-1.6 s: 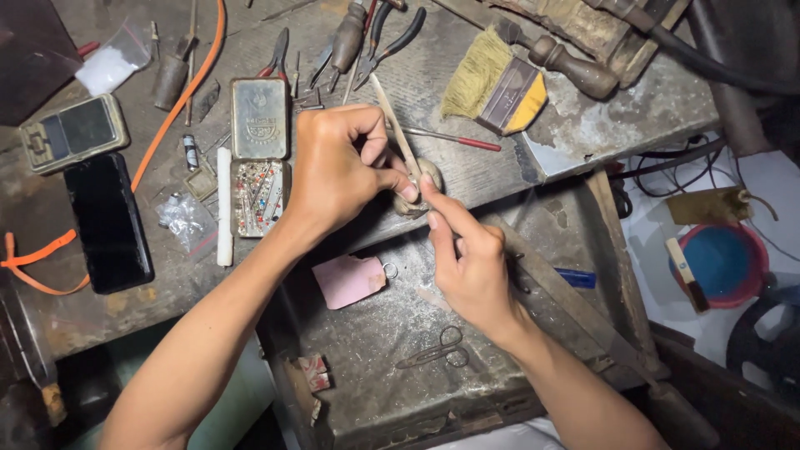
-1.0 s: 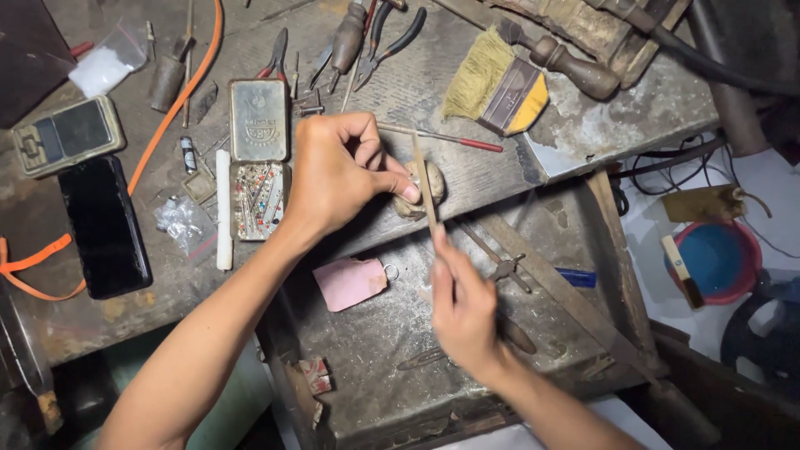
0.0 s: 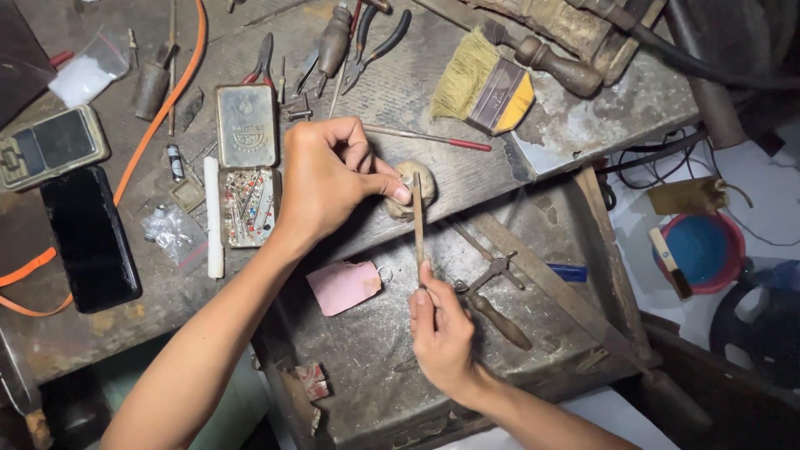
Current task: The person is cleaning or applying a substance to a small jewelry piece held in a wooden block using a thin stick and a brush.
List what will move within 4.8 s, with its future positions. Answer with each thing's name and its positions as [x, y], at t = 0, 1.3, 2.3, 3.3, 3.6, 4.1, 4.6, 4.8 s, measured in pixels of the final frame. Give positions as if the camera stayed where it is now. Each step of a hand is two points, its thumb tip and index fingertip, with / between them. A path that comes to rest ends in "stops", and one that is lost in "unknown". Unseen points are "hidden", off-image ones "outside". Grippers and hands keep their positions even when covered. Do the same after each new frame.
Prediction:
silver ring: [409, 185] [395, 240] [385, 277] [444, 260] [435, 257] [417, 253] [387, 193] [380, 201]
long brown metal file: [420, 255] [436, 163] stops
wide yellow paintbrush: [485, 86] [485, 86] [457, 276] [582, 220] [561, 231] [490, 240] [476, 103] [471, 98]
left hand: [410, 180]/[341, 170] [402, 248]/[394, 232] [377, 285]/[376, 262] [406, 292]/[404, 261] [427, 262]/[432, 261] [418, 260]/[394, 228] [394, 210]/[381, 175] [384, 211]/[373, 180]
right hand: [416, 302]/[413, 279] [490, 120]/[517, 75] [461, 291]/[484, 255] [593, 232]/[625, 217] [568, 243]/[602, 221] [505, 252]/[516, 206] [499, 122]/[530, 46] [506, 112]/[524, 61]

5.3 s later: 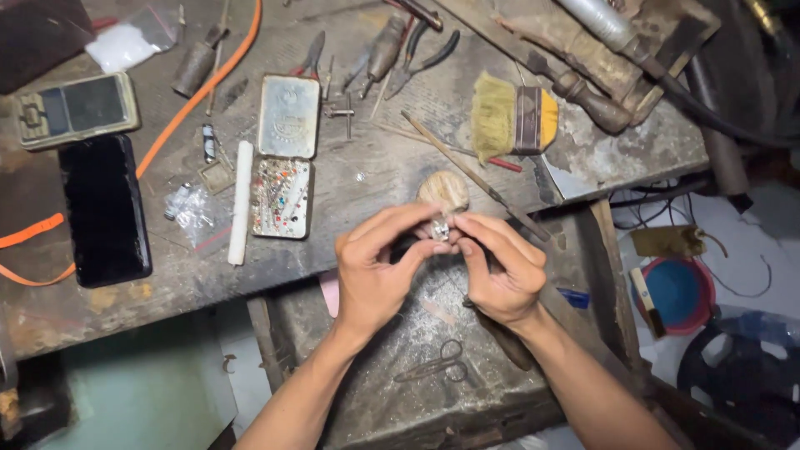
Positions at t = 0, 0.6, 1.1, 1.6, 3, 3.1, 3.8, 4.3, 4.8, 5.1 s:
silver ring: [440, 230] [452, 233] [453, 234] [454, 236] [452, 238] [449, 236] [458, 234] [457, 235] [455, 239] [449, 240]
left hand: [449, 240]/[439, 206] [451, 240]/[449, 231] [446, 238]/[444, 229] [448, 237]/[453, 225] [460, 248]/[458, 222] [456, 243]/[455, 222] [454, 247]/[454, 221] [458, 250]/[458, 222] [456, 249]/[455, 227] [451, 249]/[450, 230]
right hand: [463, 232]/[458, 219] [458, 235]/[464, 223] [460, 234]/[463, 224] [453, 240]/[464, 235] [453, 237]/[458, 235] [453, 235]/[454, 233] [464, 240]/[463, 242] stops

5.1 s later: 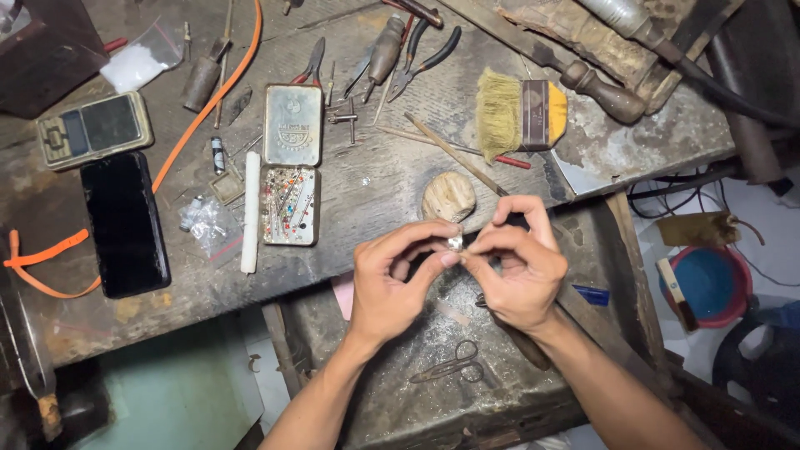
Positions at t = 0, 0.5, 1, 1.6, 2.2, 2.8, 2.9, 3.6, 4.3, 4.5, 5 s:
silver ring: [455, 243] [427, 224] [432, 215] [459, 186] stops
red-handled needle file: [452, 146] [452, 146] [493, 197] [539, 254] [543, 246] [546, 246] [536, 225] [541, 233] [542, 226] [524, 188] [535, 202]
left hand: [457, 252]/[456, 233] [430, 239]/[424, 209] [434, 228]/[430, 201] [458, 191]/[465, 177] [462, 192]/[444, 149] [460, 190]/[443, 146] [463, 195]/[445, 148] [459, 191]/[442, 147] [464, 194]/[450, 147] [462, 195]/[450, 145] [461, 194]/[445, 141]
right hand: [463, 246]/[473, 247] [482, 151]/[469, 153] [536, 208]/[517, 195] [528, 278]/[529, 257] [531, 269]/[525, 254] [530, 274]/[518, 258] [508, 246]/[494, 231] [511, 254]/[500, 237] [510, 257]/[507, 235] [489, 213]/[481, 200] [498, 229]/[486, 216]

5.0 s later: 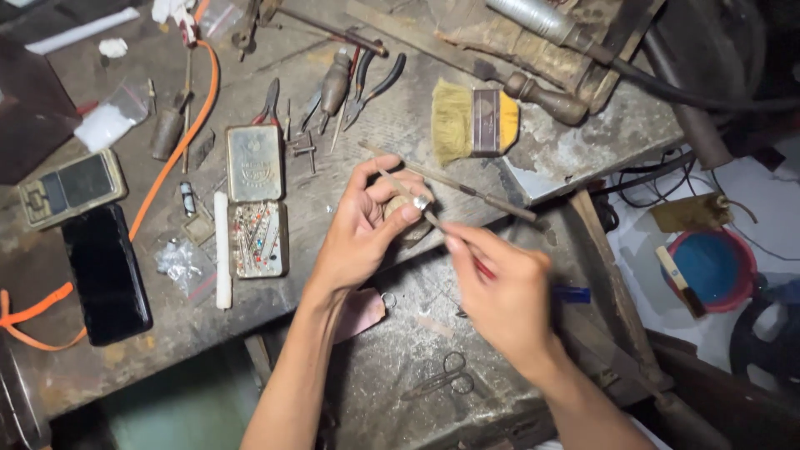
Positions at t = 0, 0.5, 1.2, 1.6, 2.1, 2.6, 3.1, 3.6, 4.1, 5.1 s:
red-handled needle file: [436, 222] [456, 248] [432, 214] [436, 219] [429, 210] [428, 215] [450, 242] [468, 262] [448, 232] [427, 223]
left hand: [418, 211]/[400, 161] [418, 212]/[398, 160] [418, 211]/[397, 166] [419, 213]/[398, 171] [417, 211]/[397, 172] [416, 209]/[395, 173] [420, 212]/[395, 178] [413, 208]/[389, 181] [420, 213]/[394, 182] [413, 217]/[390, 157]
right hand: [452, 242]/[437, 231] [478, 272]/[455, 254] [447, 229]/[433, 218] [454, 236]/[437, 226] [445, 228]/[431, 217] [444, 233]/[428, 218] [451, 233]/[436, 221] [482, 283]/[476, 256] [463, 254]/[448, 238] [448, 242]/[430, 228]

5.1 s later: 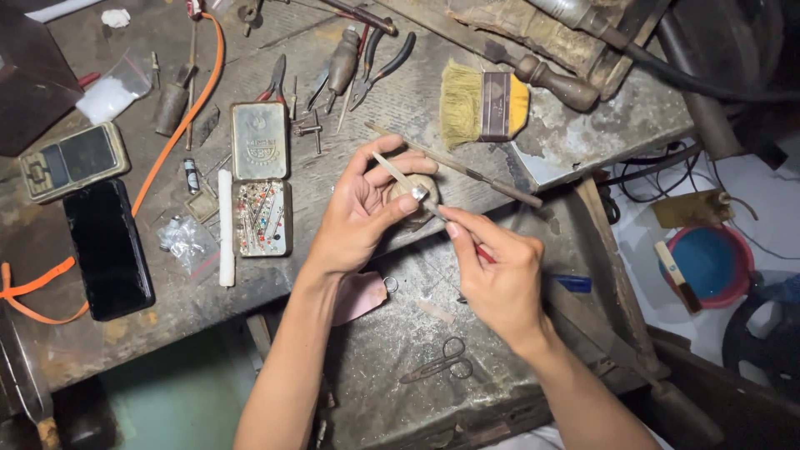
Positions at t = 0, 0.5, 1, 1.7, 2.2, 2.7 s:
red-handled needle file: [432, 207] [440, 208] [472, 245] [431, 190] [432, 191] [442, 208]
left hand: [418, 201]/[397, 141] [422, 195]/[389, 146] [424, 193]/[426, 180] [423, 192]/[424, 186] [421, 190]/[421, 184] [420, 189]/[415, 188]
right hand: [453, 227]/[436, 212] [460, 222]/[441, 209] [487, 267]/[475, 246] [454, 209]/[432, 194] [451, 212]/[431, 197] [456, 235]/[450, 210]

